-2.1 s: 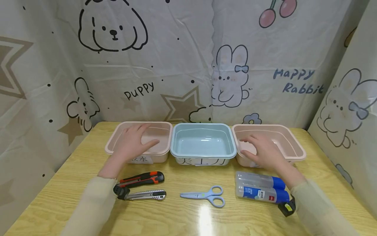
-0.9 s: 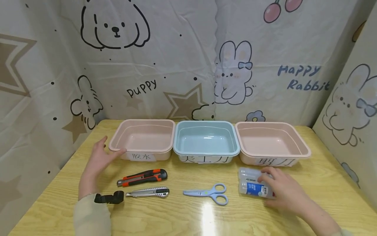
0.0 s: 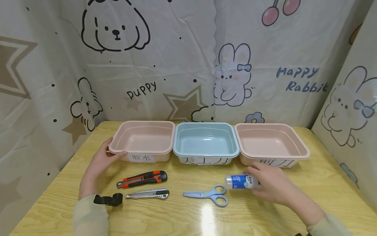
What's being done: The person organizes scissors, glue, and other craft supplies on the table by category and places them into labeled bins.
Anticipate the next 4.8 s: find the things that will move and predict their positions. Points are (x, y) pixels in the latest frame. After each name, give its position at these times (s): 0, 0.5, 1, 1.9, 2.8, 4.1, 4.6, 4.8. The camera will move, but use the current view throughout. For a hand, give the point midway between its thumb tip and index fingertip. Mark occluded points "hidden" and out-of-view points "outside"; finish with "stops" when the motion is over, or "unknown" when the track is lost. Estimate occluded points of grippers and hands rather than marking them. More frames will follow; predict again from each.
glue bottle with blue label: (249, 182) (220, 169) (190, 154) (147, 137) (148, 143) (148, 148) stops
right hand: (245, 179) (219, 166) (192, 151) (149, 137) (151, 146) (197, 163) (235, 167) (247, 171)

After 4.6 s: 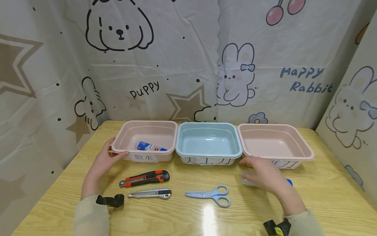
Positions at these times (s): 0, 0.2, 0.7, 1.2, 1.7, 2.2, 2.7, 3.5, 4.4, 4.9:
clear glue bottle with blue cap: (266, 181) (266, 181) (266, 180) (263, 180) (249, 167) (231, 159) (208, 145) (171, 133) (157, 136) (155, 137)
right hand: (238, 167) (249, 171) (265, 182) (261, 180) (250, 167) (232, 158) (210, 146) (176, 134) (157, 139) (156, 140)

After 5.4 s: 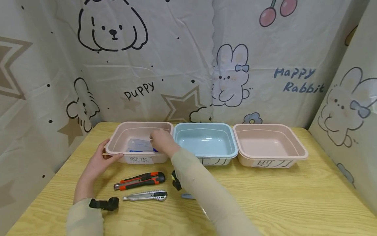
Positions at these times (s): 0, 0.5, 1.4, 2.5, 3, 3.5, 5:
black and orange utility knife: (140, 181) (140, 181) (140, 181) (140, 181) (140, 181) (141, 181) (182, 151)
left hand: (117, 145) (117, 145) (117, 145) (135, 157) (148, 172) (148, 180) (184, 150)
right hand: (152, 138) (163, 137) (208, 141) (272, 139) (293, 144) (295, 150) (293, 150)

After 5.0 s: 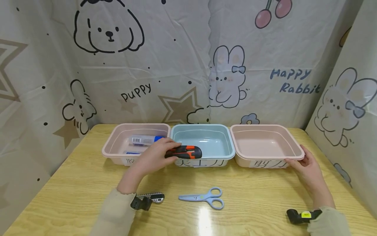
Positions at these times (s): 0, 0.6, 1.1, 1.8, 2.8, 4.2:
black and orange utility knife: (179, 152) (197, 143) (199, 143) (201, 146) (198, 152) (198, 152)
left hand: (181, 151) (197, 142) (201, 141) (204, 144) (199, 143) (154, 189)

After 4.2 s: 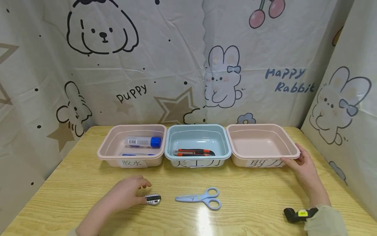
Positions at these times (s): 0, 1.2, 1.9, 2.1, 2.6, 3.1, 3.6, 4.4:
silver utility knife: (141, 200) (157, 177) (183, 147) (187, 145) (190, 143) stops
left hand: (150, 191) (154, 176) (180, 147) (185, 144) (189, 143) (191, 142) (192, 138) (197, 173)

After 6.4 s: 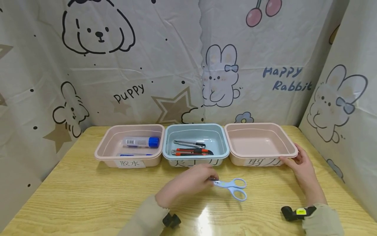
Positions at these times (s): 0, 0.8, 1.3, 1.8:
light blue scissors: (227, 185) (255, 147) (262, 137) (258, 145)
left hand: (215, 181) (241, 149) (250, 140) (248, 144)

